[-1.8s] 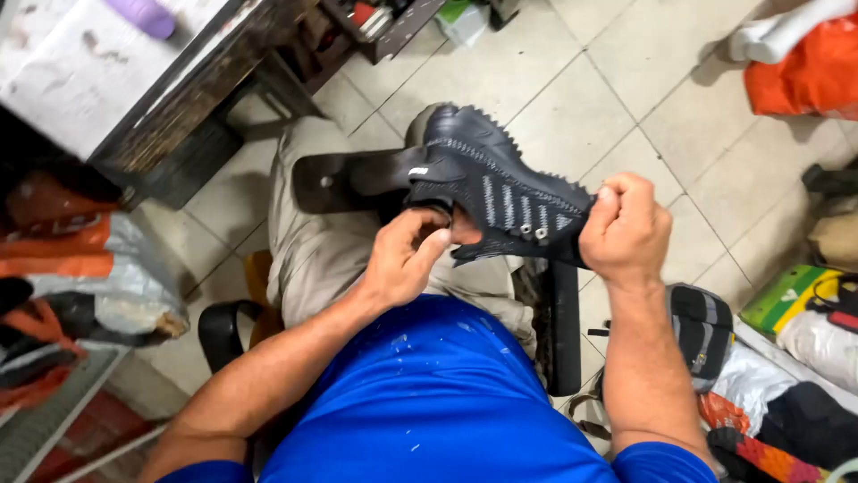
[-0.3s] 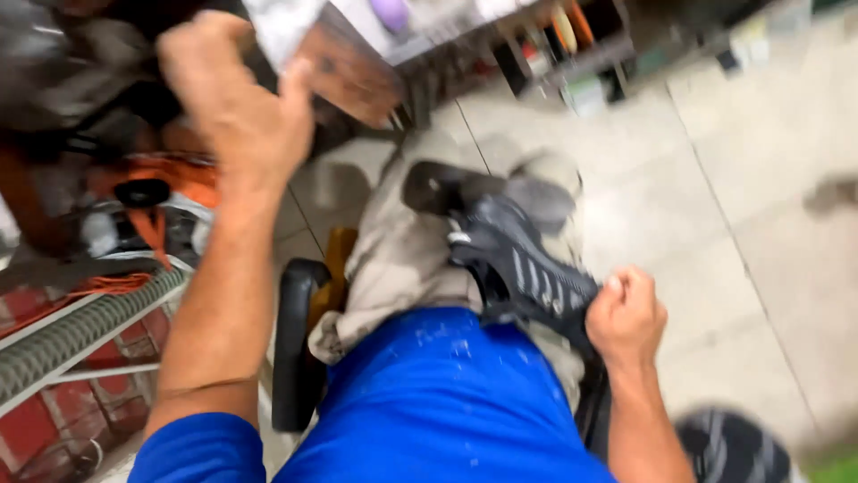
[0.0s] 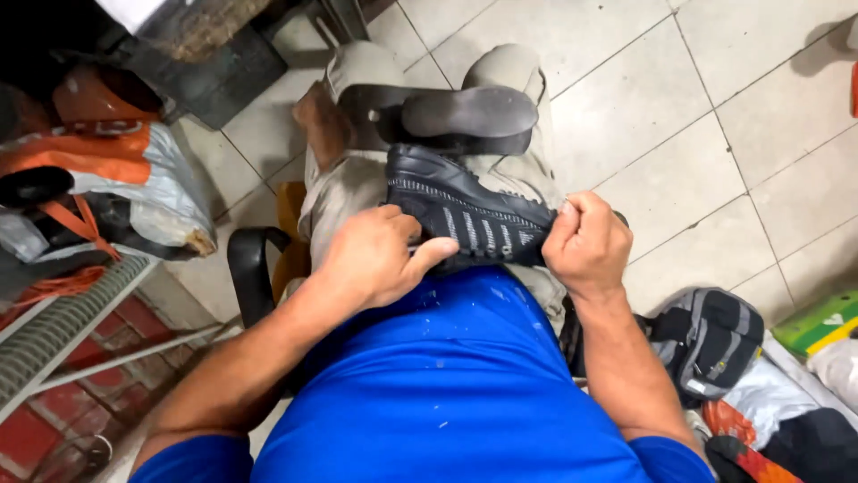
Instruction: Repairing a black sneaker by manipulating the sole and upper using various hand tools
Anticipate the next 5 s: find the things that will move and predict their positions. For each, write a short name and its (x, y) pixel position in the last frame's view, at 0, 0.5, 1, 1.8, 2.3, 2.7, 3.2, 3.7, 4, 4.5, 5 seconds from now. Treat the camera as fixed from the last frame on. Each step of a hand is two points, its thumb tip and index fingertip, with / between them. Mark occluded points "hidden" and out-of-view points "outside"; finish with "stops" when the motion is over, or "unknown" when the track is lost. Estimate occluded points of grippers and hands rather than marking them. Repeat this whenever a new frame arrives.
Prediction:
black sneaker: (469, 215) (477, 197) (480, 195) (460, 198) (434, 301) (432, 322) (444, 341) (441, 347) (435, 342) (461, 306) (454, 297)
metal cobbler's shoe last: (440, 118) (440, 118) (440, 118) (397, 109) (361, 243) (370, 261) (376, 250) (388, 256) (384, 259) (407, 224) (450, 180)
left hand: (447, 243)/(411, 241) (468, 259)/(446, 201) (453, 276)/(451, 214) (447, 230)/(445, 208) (432, 327)/(428, 314) (420, 342)/(412, 327) (434, 363)/(428, 349) (434, 373)/(429, 359) (430, 372)/(425, 362) (444, 330)/(444, 316) (425, 322)/(423, 313)
right hand: (571, 205)/(571, 201) (574, 183)/(572, 180) (579, 165)/(578, 162) (422, 109)/(423, 100) (397, 253)/(397, 241) (388, 284)/(396, 269) (403, 277)/(405, 266) (407, 296)/(414, 281) (404, 286)/(407, 279) (440, 241)/(437, 238) (456, 0)/(441, 23)

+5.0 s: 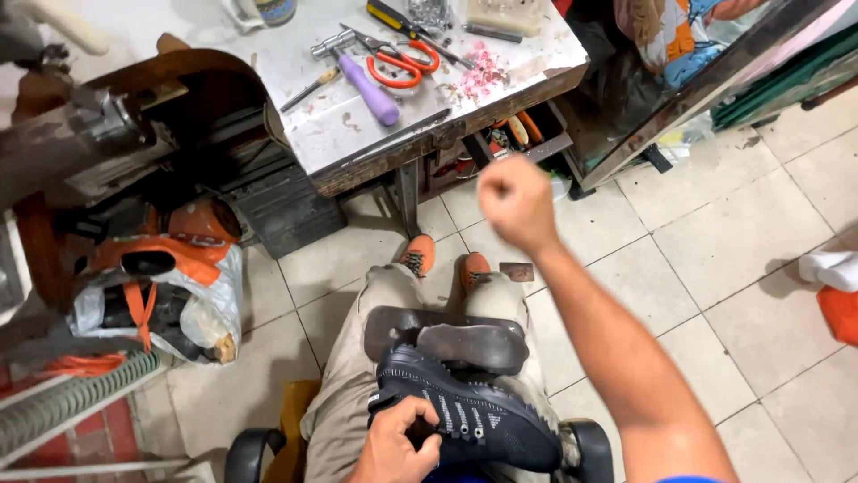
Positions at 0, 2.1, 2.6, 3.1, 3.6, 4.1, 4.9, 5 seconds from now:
black sneaker: (463, 413) (497, 369) (457, 378) (418, 289) (472, 271) (452, 264) (444, 296) (446, 294)
brown rectangular leather piece: (516, 271) (554, 290) (588, 321) (523, 299) (567, 283) (580, 278) outside outside
left hand: (431, 437)/(431, 425) (480, 373)/(485, 362) (435, 400)/(449, 377) (395, 311)/(402, 286) (452, 286)/(454, 250) (433, 283)/(435, 249) (427, 314)/(430, 291) (426, 311)/(428, 288)
right hand: (493, 183)/(482, 193) (579, 296)/(583, 270) (611, 345)/(629, 309) (546, 303)/(543, 280) (559, 311)/(564, 283) (585, 301)/(597, 271) (519, 18)/(540, 5) outside/(547, 3)

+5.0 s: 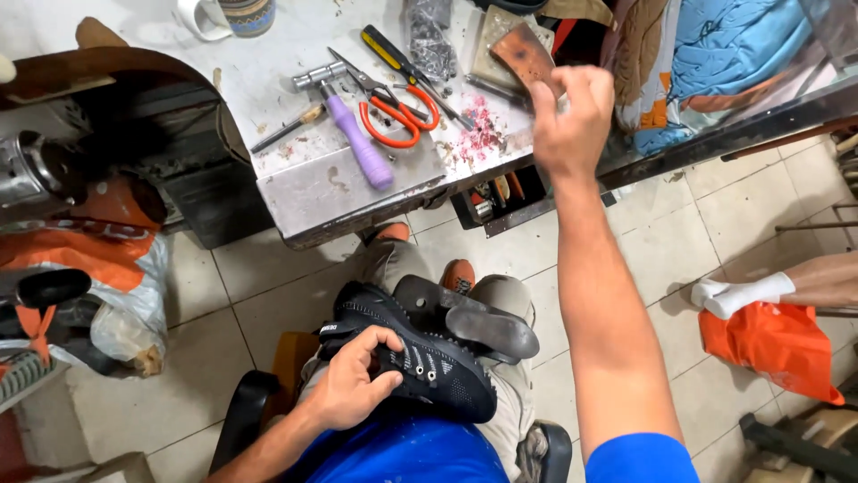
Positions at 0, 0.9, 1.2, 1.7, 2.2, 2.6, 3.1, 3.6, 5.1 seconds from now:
black sneaker: (416, 360) (456, 332) (472, 329) (467, 334) (458, 323) (475, 327) (507, 292) (548, 312) (534, 336)
left hand: (395, 377)/(398, 353) (454, 364)/(460, 334) (472, 369)/(481, 342) (472, 381)/(487, 352) (469, 383)/(486, 350) (518, 427)/(508, 334) (535, 378)/(554, 360) (574, 381)/(577, 367) (515, 395)/(537, 381)
right hand: (541, 82)/(549, 87) (489, 366)/(494, 372) (500, 369)/(506, 380) (489, 377)/(498, 351) (489, 372)/(494, 364) (490, 385)/(518, 365) (551, 359)/(547, 354) (575, 372)/(562, 371) (604, 437)/(594, 383)

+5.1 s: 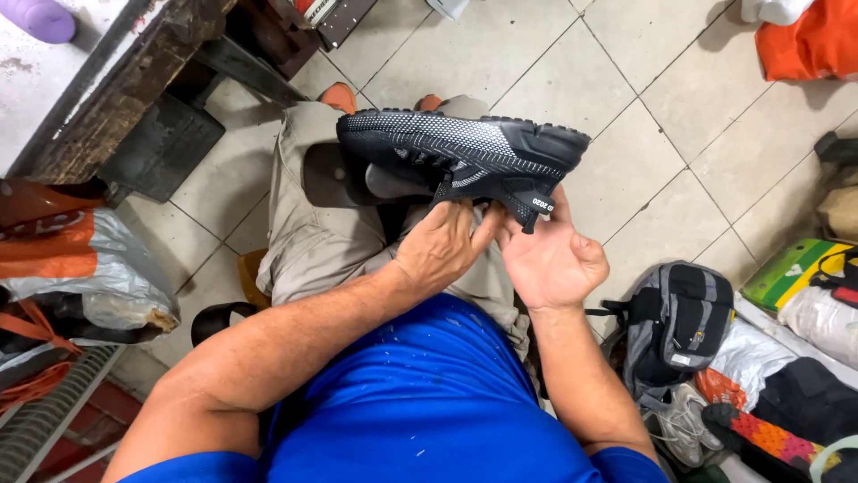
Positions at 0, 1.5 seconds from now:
black sneaker: (469, 154) (478, 120)
left hand: (474, 231)/(495, 206) (441, 175)/(443, 173)
right hand: (577, 243)/(555, 183) (526, 284)/(540, 242)

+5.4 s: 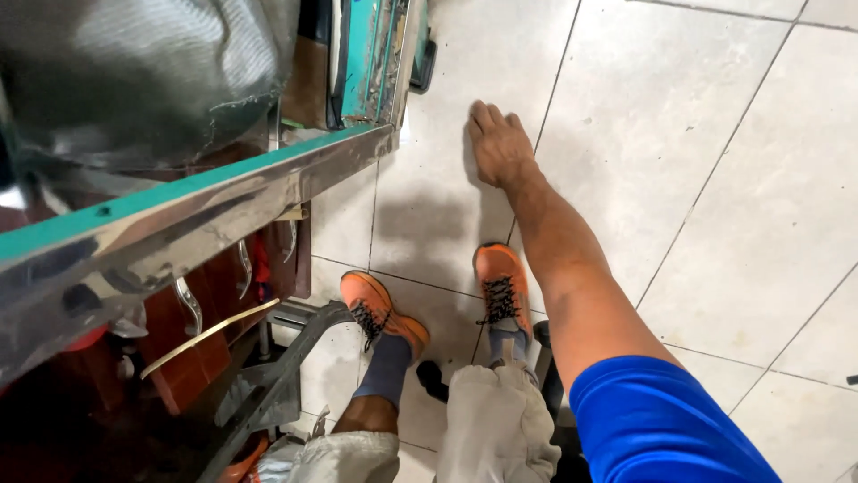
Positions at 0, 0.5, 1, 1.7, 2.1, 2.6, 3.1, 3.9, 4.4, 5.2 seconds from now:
right hand: (482, 152)/(473, 125) (506, 191)/(507, 187) (607, 341)/(601, 333) outside outside outside outside outside outside outside

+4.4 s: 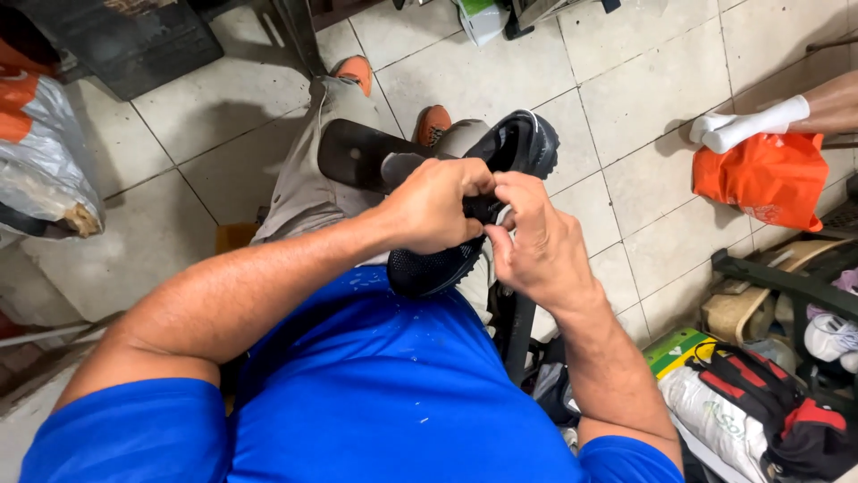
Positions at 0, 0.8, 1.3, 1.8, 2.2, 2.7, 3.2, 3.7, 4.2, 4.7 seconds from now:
black sneaker: (476, 204) (512, 210) (543, 153) (497, 131) (491, 157) (497, 167) stops
left hand: (482, 226)/(493, 190) (473, 255)/(488, 217) (507, 177)/(530, 168) (507, 182)/(492, 190) (487, 207)/(481, 210) (479, 215)/(478, 208) (470, 216)/(473, 209) (465, 213)/(470, 209) (464, 210)/(465, 207) (466, 218)/(464, 216)
right hand: (492, 221)/(504, 194) (506, 241)/(513, 255) (544, 172)/(564, 197) (491, 187)/(509, 204) (491, 213)/(495, 217) (490, 227)/(485, 198) (490, 244)/(483, 228) (491, 246)/(489, 226) (484, 237)/(485, 226) (489, 247)/(488, 232)

